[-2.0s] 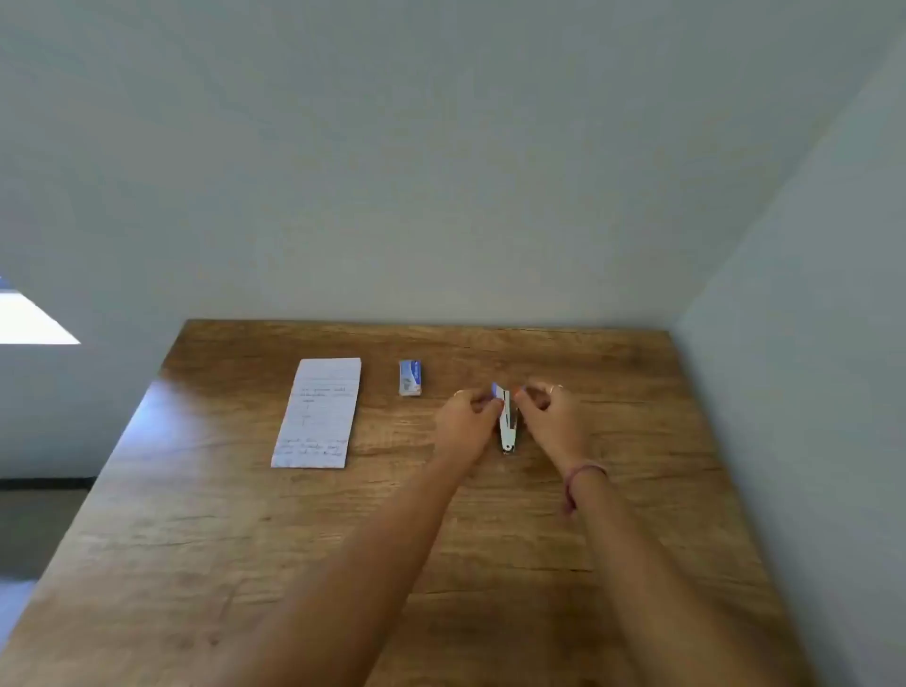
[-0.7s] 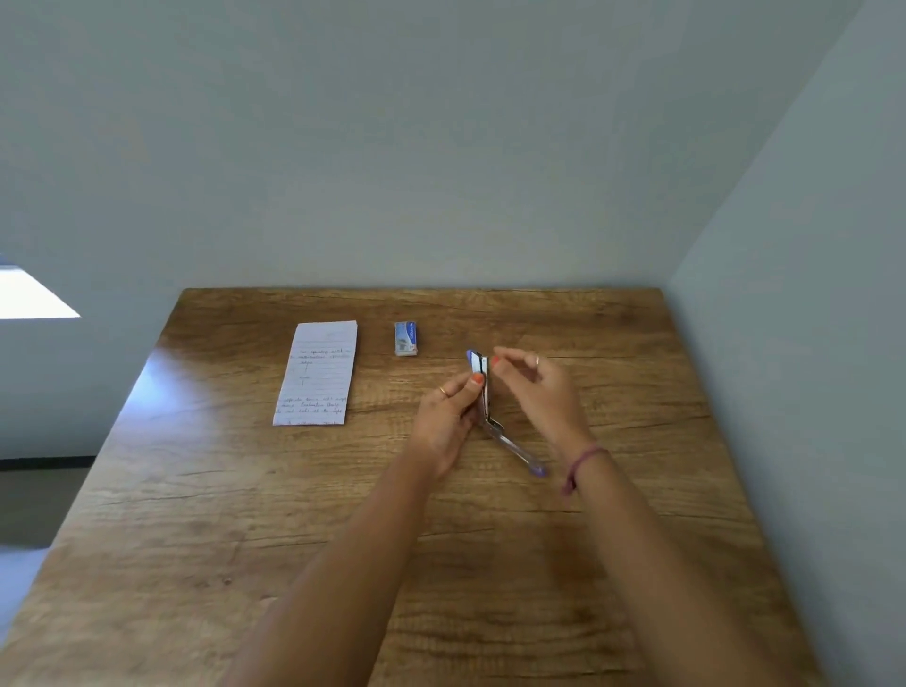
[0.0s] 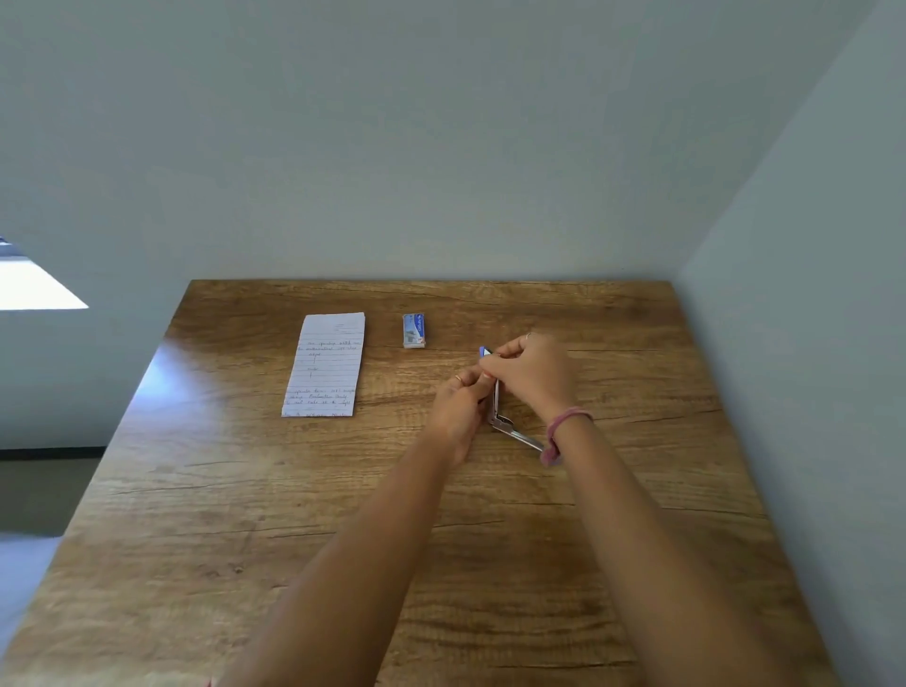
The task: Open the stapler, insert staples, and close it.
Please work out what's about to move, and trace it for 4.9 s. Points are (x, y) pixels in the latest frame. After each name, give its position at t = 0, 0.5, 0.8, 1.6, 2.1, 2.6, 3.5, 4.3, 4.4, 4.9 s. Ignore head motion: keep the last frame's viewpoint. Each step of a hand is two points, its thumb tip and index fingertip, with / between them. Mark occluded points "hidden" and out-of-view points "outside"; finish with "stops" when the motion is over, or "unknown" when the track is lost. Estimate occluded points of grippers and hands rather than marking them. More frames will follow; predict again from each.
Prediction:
silver and blue stapler: (498, 415) (500, 415) (497, 407) (503, 405) (506, 404) (515, 417) (479, 392) (494, 394) (496, 395) (497, 401)
left hand: (492, 379)/(506, 374) (493, 381)/(506, 378) (483, 371)/(498, 373) (477, 399)/(471, 383) (514, 442)/(496, 426) (497, 455)/(512, 441) (477, 366)/(507, 376) (490, 375)/(505, 371) stops
right hand: (481, 366)/(491, 372) (484, 363)/(488, 372) (494, 364)/(494, 380) (581, 390)/(582, 380) (515, 385)/(516, 379) (506, 381)/(496, 368) (493, 336)/(472, 346) (495, 337)/(481, 347) (496, 337)/(481, 346) (497, 364)/(479, 350)

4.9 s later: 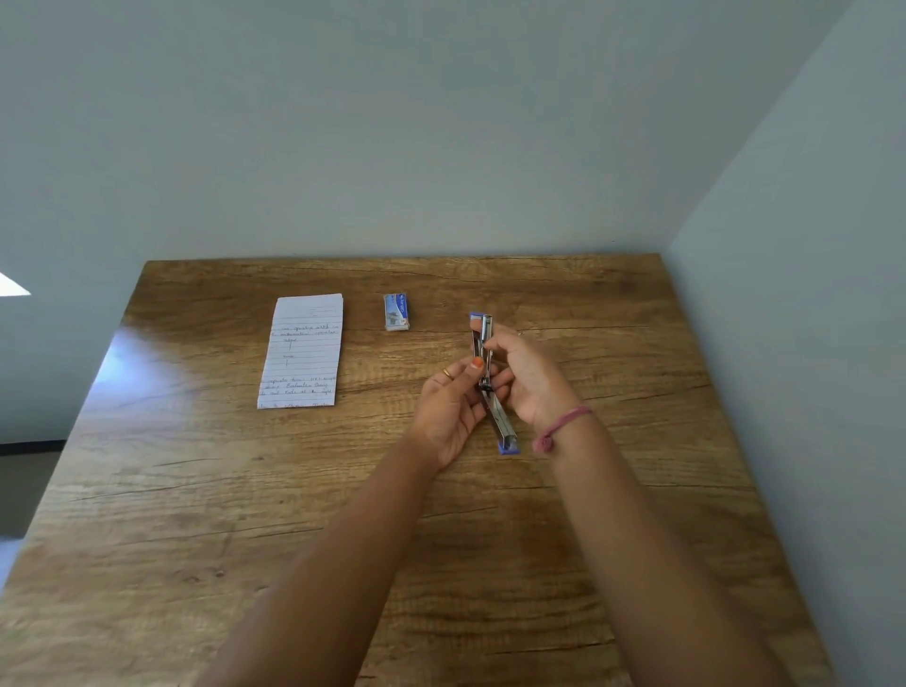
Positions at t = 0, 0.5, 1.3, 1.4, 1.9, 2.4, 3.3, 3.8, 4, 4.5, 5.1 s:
right hand: (486, 346)/(467, 331) (485, 355)/(471, 334) (484, 355)/(474, 333) (484, 355)/(477, 332) (481, 347)/(474, 344) (484, 325)/(471, 342) (485, 338)/(473, 343) (490, 360)/(479, 354) (486, 359)/(475, 356) (483, 341)/(472, 352) (486, 323)/(474, 344)

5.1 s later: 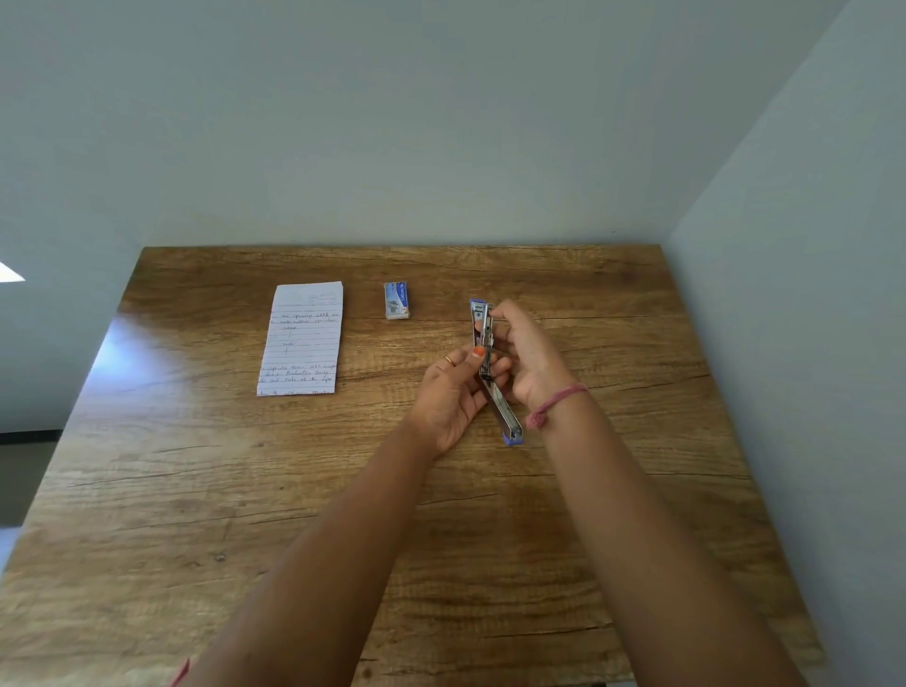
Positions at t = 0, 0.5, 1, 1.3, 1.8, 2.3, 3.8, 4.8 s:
right hand: (487, 312)/(475, 332) (490, 316)/(477, 333) (486, 328)/(475, 332) (485, 345)/(472, 340) (483, 345)/(469, 341) (483, 331)/(472, 339) (479, 370)/(465, 329) (476, 347)/(471, 326)

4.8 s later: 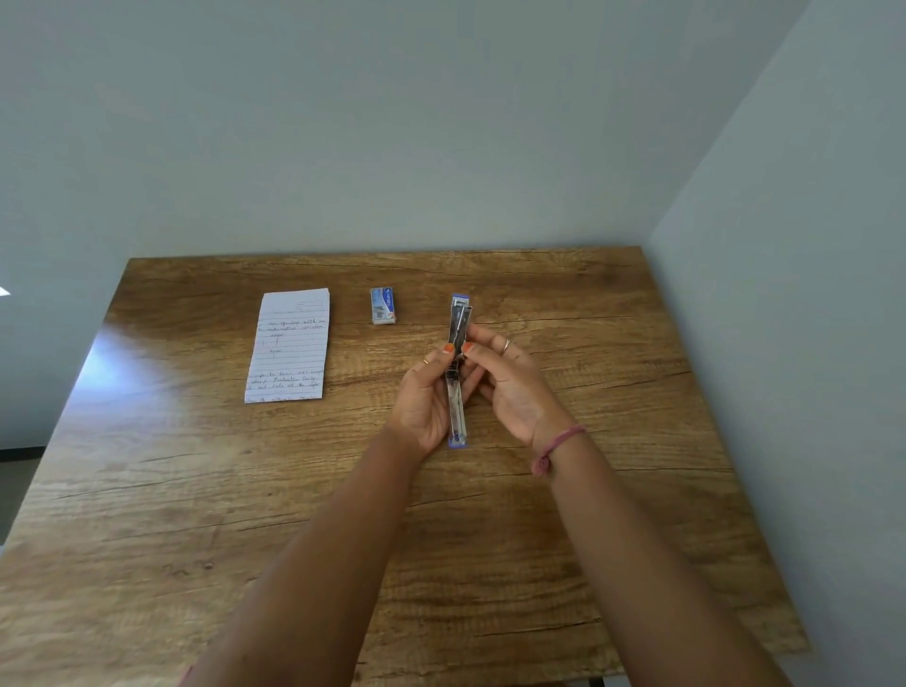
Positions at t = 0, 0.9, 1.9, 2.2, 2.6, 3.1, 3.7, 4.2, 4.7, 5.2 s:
right hand: (461, 349)/(455, 328) (458, 342)/(458, 336) (477, 316)/(465, 330) (472, 342)/(464, 336) (466, 347)/(457, 334) (462, 342)/(453, 333) (467, 314)/(454, 333) (469, 332)/(456, 332) (465, 346)/(454, 332) (465, 353)/(451, 329)

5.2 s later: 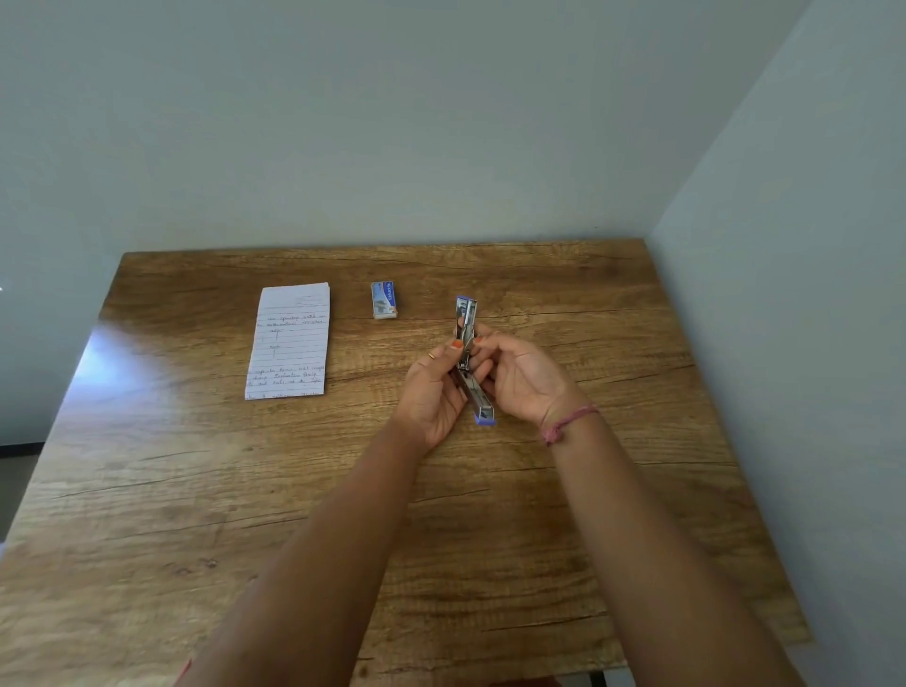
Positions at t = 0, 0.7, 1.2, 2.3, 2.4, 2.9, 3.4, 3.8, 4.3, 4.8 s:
right hand: (469, 348)/(454, 323) (468, 328)/(453, 328) (467, 342)/(454, 328) (476, 323)/(453, 326) (475, 325)/(454, 325) (478, 330)/(455, 323) (464, 333)/(455, 323) (494, 285)/(476, 309) (477, 290)/(481, 305) (477, 296)/(480, 311)

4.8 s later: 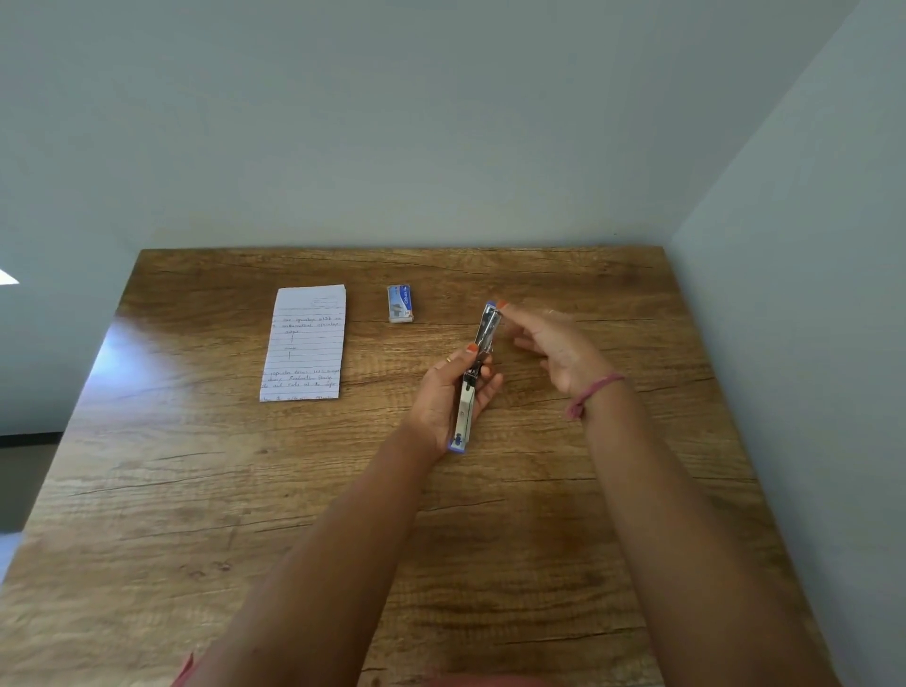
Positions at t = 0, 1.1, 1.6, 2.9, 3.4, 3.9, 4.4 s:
right hand: (496, 303)/(498, 318) (484, 339)/(491, 315) (487, 316)/(471, 321) (479, 329)/(456, 324) (481, 316)/(456, 325) (476, 343)/(461, 328) (482, 356)/(475, 321)

